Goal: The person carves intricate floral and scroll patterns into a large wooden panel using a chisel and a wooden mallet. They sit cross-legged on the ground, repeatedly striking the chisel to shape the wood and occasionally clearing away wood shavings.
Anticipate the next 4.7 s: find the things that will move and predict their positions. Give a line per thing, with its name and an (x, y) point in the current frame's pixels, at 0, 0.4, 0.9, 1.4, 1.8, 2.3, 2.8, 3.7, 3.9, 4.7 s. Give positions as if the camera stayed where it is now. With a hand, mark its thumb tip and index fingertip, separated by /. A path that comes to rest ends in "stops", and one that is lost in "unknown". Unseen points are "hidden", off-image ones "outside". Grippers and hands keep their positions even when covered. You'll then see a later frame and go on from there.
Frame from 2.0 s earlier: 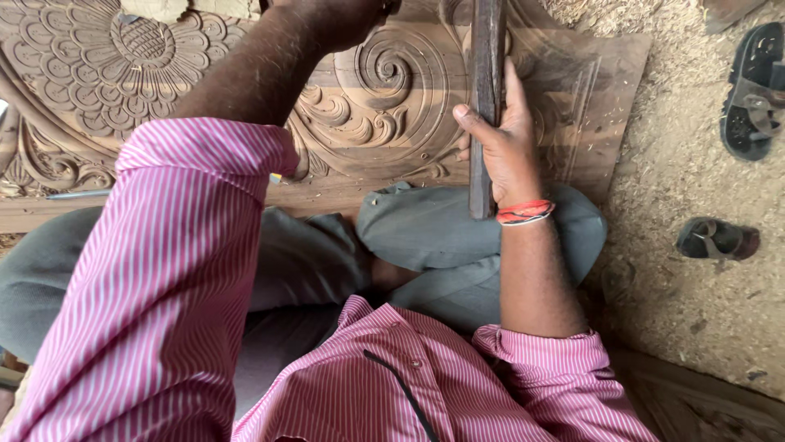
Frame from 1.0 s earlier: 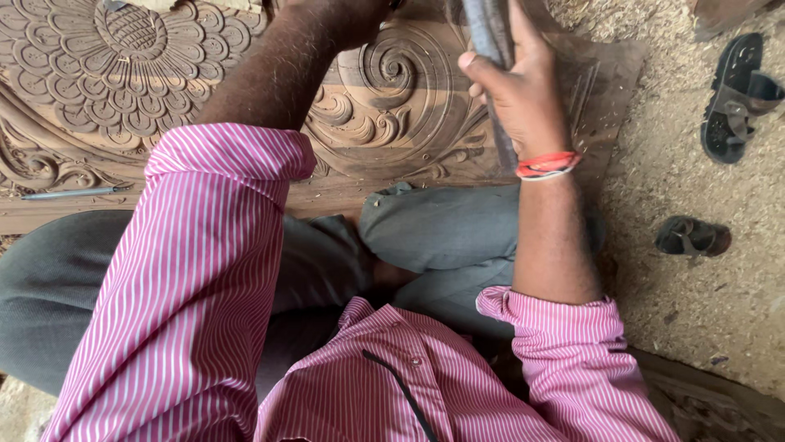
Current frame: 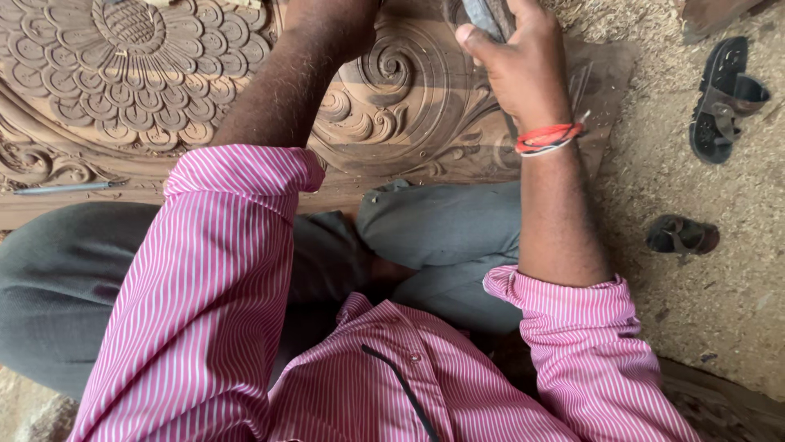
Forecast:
wooden mallet: (486, 22) (476, 15) (469, 6) (454, 6) (427, 9) (409, 20) (400, 25) (563, 62) (536, 53) (312, 51)
metal carving chisel: hidden hidden hidden (365, 6) (347, 18) (345, 39) (339, 44) (327, 54) (330, 56) (322, 66)
left hand: (353, 16)/(367, 7) (356, 19)/(364, 4) (352, 22)/(361, 6) (350, 32)/(349, 17) (348, 36)/(344, 28) (355, 50)/(341, 40) (360, 57)/(338, 54) (336, 41)/(332, 28) (340, 44)/(335, 28) (341, 35)/(349, 38)
right hand: (463, 28)/outside (457, 44)/outside (452, 34)/outside (434, 32)/outside (419, 40)/(446, 9) (416, 47)/(407, 9) (433, 25)/outside (554, 56)/(550, 50) (514, 60)/(531, 30) (350, 12)/outside

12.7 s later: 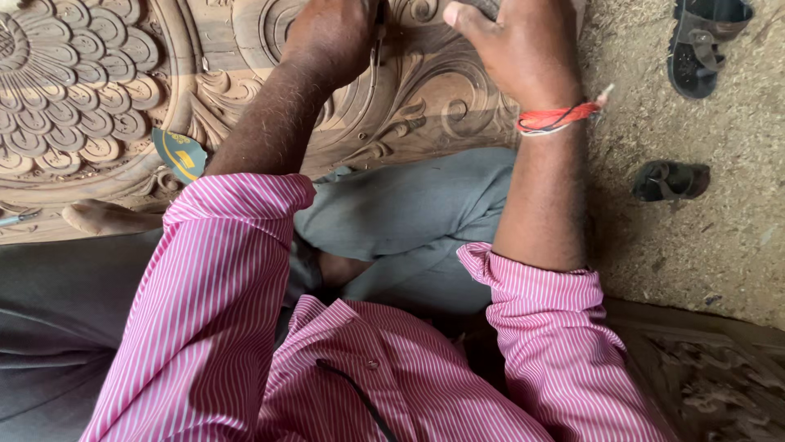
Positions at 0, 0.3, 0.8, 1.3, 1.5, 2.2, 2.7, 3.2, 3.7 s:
wooden mallet: hidden (486, 13) (494, 21) (490, 30) (480, 32) (476, 31) (488, 40) (456, 39) (436, 46)
metal carving chisel: (378, 37) (385, 34) (390, 38) (387, 44) (388, 50) (396, 48) (398, 58) (392, 76) (385, 94)
left hand: (377, 29)/(369, 12) (377, 28)/(376, 21) (378, 40)/(375, 29) (383, 46)/(376, 41) (383, 50)/(375, 49) (388, 61)/(383, 59) (386, 76)/(383, 76) (387, 76)/(386, 76) (383, 93)/(382, 92)

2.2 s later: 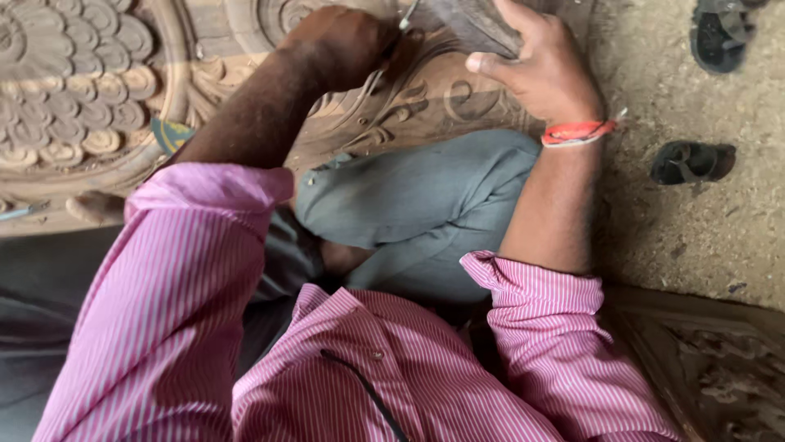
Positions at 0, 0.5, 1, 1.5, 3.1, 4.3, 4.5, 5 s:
wooden mallet: (478, 22) (492, 31) (458, 30) (438, 37) outside outside outside outside
metal carving chisel: (396, 39) (399, 50) (393, 69) (386, 88) hidden (354, 9) (359, 11) (370, 28)
left hand: (388, 54)/(383, 51) (386, 69)/(383, 69) (387, 70)/(386, 69) (383, 87)/(382, 85) (326, 2)/(331, 3) (349, 27)/(342, 6) (354, 32)/(346, 12) (356, 52)/(360, 27)
right hand: (471, 65)/outside (472, 63)/outside (472, 84)/(482, 5) (470, 95)/(469, 23) outside outside outside (429, 37)/outside

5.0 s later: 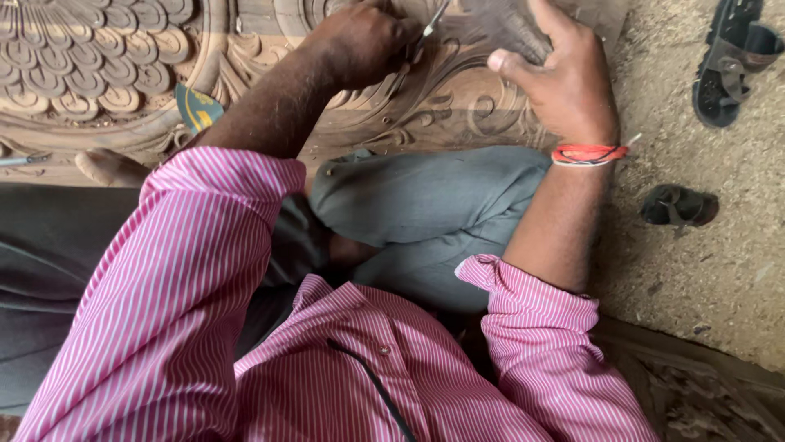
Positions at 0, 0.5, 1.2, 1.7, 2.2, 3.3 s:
wooden mallet: (513, 27) (494, 42) (485, 61) (477, 74) (507, 42) (509, 33)
metal carving chisel: (422, 39) (411, 71) (402, 89) (386, 109) (335, 83) (380, 66)
left hand: (404, 59)/(413, 37) (399, 82)/(401, 65) (387, 100)/(409, 75) (389, 99)/(398, 89) (330, 92)/(323, 88) (379, 71)/(373, 56)
right hand: (494, 59)/outside (488, 87)/(512, 8) (509, 114)/(508, 73) (506, 125)/(505, 86) (511, 89)/(522, 51) (506, 76)/(527, 42)

